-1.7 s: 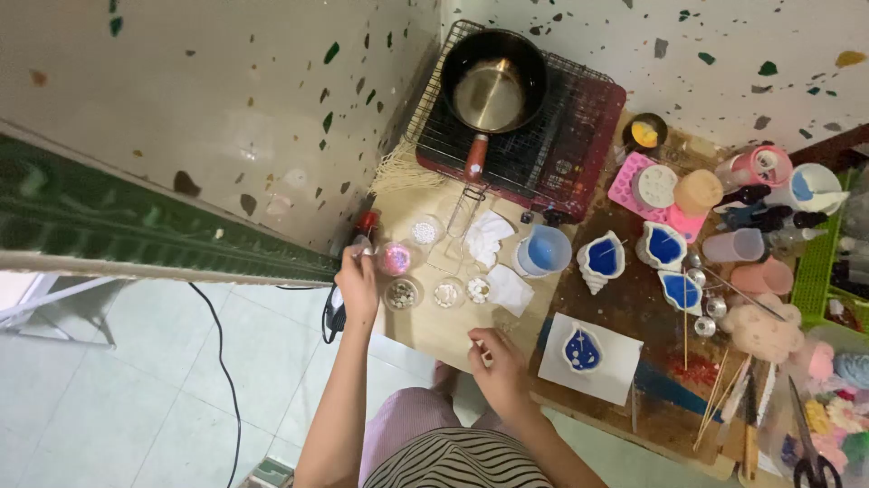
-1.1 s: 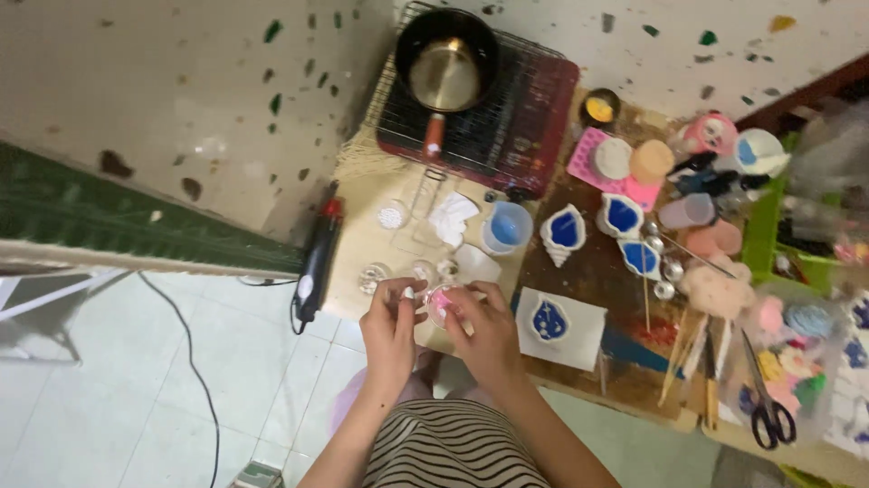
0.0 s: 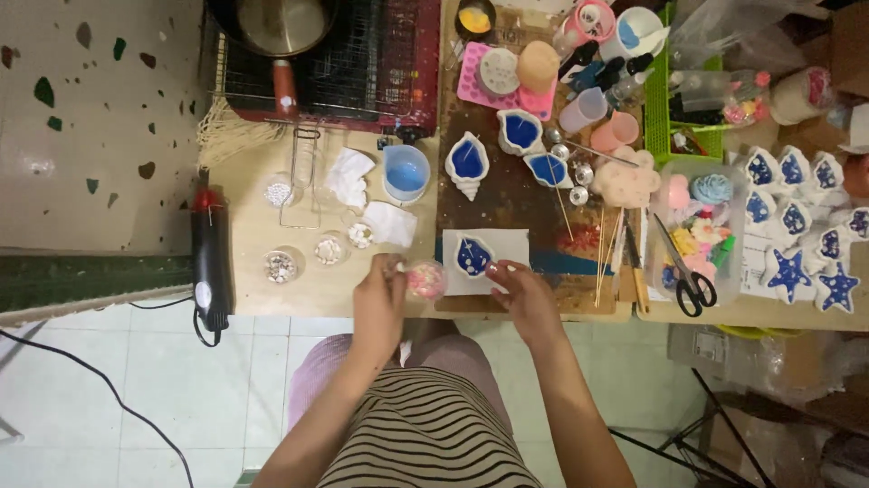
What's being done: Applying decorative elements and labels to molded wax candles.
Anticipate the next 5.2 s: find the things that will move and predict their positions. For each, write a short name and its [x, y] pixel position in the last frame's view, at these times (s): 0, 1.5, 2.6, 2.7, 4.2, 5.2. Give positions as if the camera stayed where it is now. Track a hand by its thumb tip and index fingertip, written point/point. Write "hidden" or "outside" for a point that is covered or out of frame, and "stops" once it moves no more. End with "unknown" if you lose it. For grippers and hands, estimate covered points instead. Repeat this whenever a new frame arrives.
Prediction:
small clear jar of pink sequins: [425, 281] [381, 282] [382, 283] [379, 284] [372, 294] [369, 295]
left hand: [398, 273]/[398, 261] [341, 282]/[342, 271] [346, 282]/[347, 273] [344, 285]/[343, 276] [339, 295]/[339, 285] [336, 296]/[334, 286]
right hand: [515, 270]/[502, 263] [491, 248]/[497, 236] [472, 261]/[480, 246] [485, 258]/[493, 247] [468, 280]/[459, 265] [478, 281]/[473, 260]

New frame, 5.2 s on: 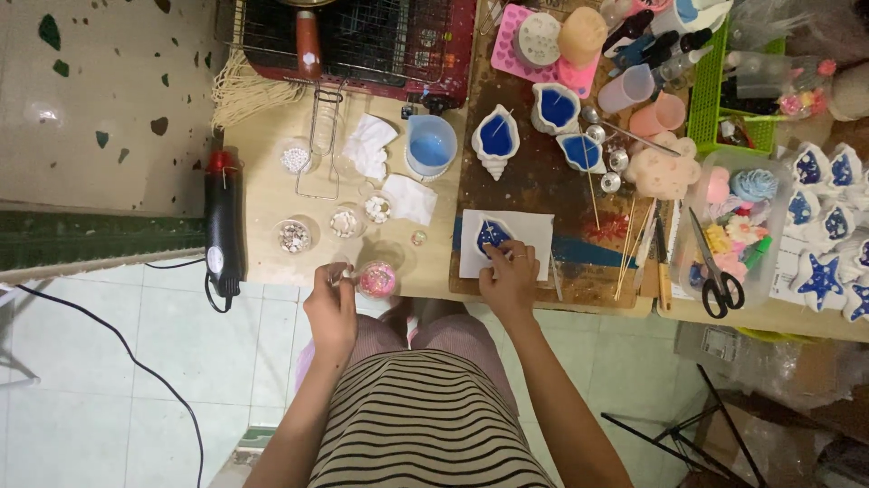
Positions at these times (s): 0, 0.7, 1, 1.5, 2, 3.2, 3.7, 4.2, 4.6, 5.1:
small clear jar of pink sequins: [377, 279] [378, 280] [377, 281] [377, 282] [378, 281] [335, 279] [220, 227] [256, 218] [275, 211] [294, 185]
left hand: [343, 279]/[342, 268] [343, 279]/[341, 267] [343, 280]/[341, 269] [343, 278]/[341, 269] [344, 279]/[342, 270] [287, 285]/[288, 274] [176, 235]/[179, 233] [223, 217]/[217, 218] [251, 221]/[223, 212] [287, 249]/[284, 226]
right hand: [491, 270]/[486, 248] [481, 260]/[482, 245] [480, 255]/[484, 249] [501, 253]/[503, 249] [489, 250]/[490, 246] [535, 268]/[540, 262] [521, 260]/[527, 257] [488, 260]/[495, 246] [588, 266]/[590, 267] [612, 282]/[620, 282]

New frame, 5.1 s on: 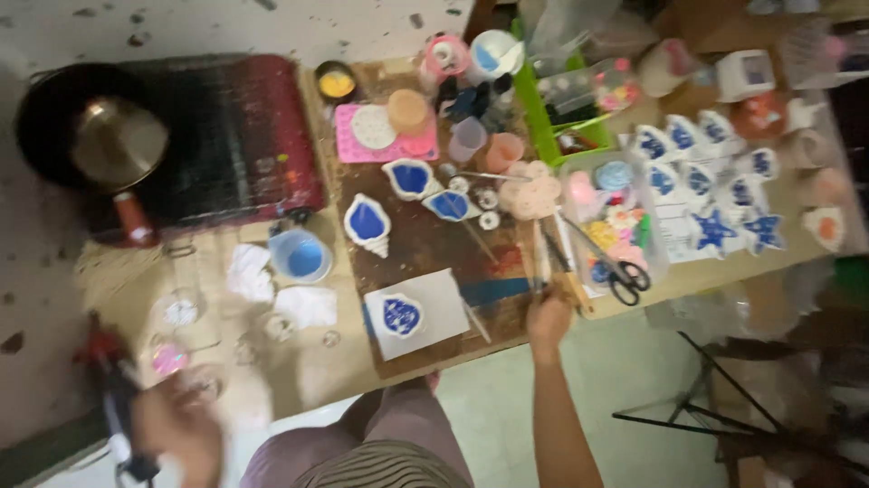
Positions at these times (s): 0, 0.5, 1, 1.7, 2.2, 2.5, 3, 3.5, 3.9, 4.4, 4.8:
thin wooden skewer: [538, 253] [434, 290] [422, 288] [424, 299] [414, 297] [411, 286] stops
left hand: [190, 399]/[178, 379] [360, 314]/[374, 290] [362, 311]/[373, 294] [372, 325]/[377, 312] [383, 325]/[380, 323] [388, 324]/[384, 323] [380, 319]/[375, 315] [374, 318]/[375, 324] [378, 320]/[375, 331] [376, 321]/[380, 324] [366, 324]/[359, 323]
right hand: [541, 293]/[548, 290] [454, 299]/[448, 289] [441, 293]/[431, 286] [442, 297]/[435, 292] [433, 295]/[427, 288] [425, 286]/[419, 282] [427, 280]/[419, 279] stops

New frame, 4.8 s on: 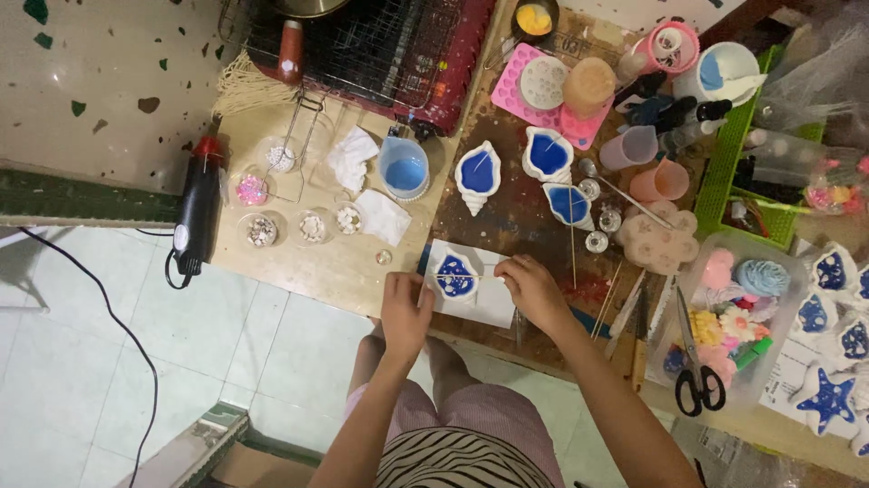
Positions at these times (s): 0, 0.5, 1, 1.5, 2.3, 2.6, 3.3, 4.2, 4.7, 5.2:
left hand: [424, 287]/[419, 282] [437, 282]/[433, 276] [440, 288]/[430, 279] [435, 282]/[429, 275] [440, 287]/[434, 273] [440, 284]/[436, 277] [430, 279]/[428, 273] [432, 290]/[433, 298] [430, 290]/[435, 296] [442, 286]/[445, 294]
right hand: [504, 279]/[500, 273] [504, 278]/[499, 272] [498, 280]/[494, 268] [475, 282]/[460, 261] [478, 280]/[451, 271] [476, 280]/[452, 270] [475, 284]/[472, 275] [477, 286]/[472, 280] [478, 283]/[473, 277] [481, 287]/[483, 281]

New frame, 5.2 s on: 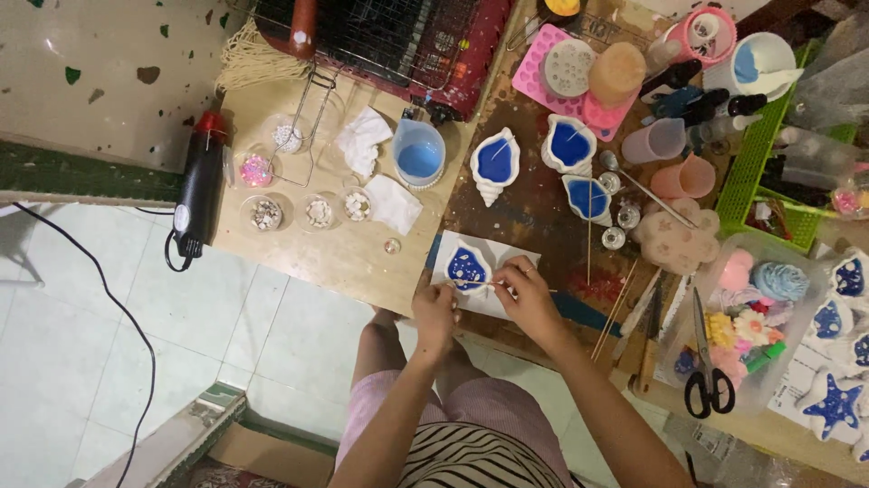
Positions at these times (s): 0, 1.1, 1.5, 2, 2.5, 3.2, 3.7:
left hand: [452, 284]/[455, 292] [468, 286]/[461, 286] [469, 286]/[464, 285] [470, 289]/[464, 285] [460, 289]/[455, 288] [462, 295]/[454, 295] [458, 310]/[450, 307]
right hand: [494, 287]/[496, 281] [498, 283]/[500, 272] [499, 280]/[499, 273] [500, 280]/[500, 273] [499, 280]/[501, 273] [497, 287]/[496, 275] [481, 303]/[494, 275]

